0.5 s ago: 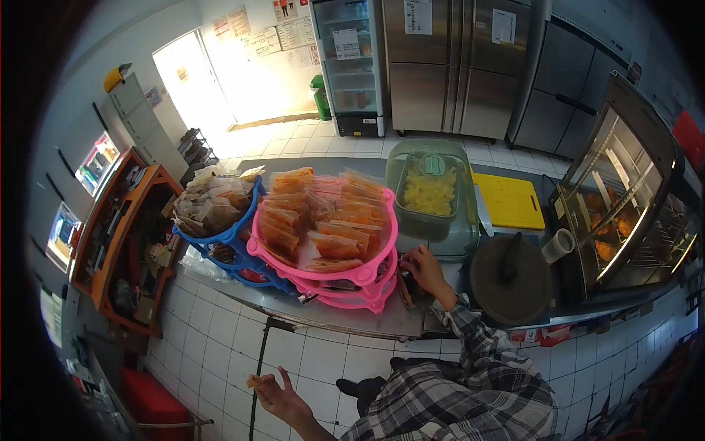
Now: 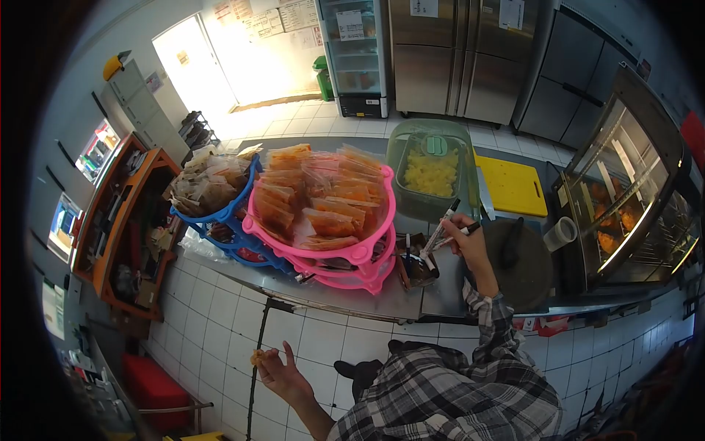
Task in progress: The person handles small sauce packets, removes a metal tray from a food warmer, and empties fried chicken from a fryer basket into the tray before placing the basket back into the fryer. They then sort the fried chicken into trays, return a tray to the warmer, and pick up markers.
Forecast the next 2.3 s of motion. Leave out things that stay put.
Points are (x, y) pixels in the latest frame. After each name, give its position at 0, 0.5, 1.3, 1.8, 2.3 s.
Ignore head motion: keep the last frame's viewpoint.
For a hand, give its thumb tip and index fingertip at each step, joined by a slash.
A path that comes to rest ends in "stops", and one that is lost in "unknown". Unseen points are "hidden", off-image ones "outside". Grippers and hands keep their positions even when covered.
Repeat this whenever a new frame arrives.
white markers with black caps: (443, 235) (428, 255) (232, 333) (404, 293) hidden
small piece of fried chicken: (257, 358) (242, 358) (168, 369) (154, 350) (131, 291)
left hand: (261, 359)/(262, 352) (248, 361)/(249, 354) (172, 376)/(175, 369) (158, 356)/(161, 350) (134, 297)/(137, 292)
right hand: (445, 223)/(448, 227) (433, 244)/(424, 241) (225, 327)/(226, 323) (419, 252)/(421, 249) (453, 258)/(467, 256)

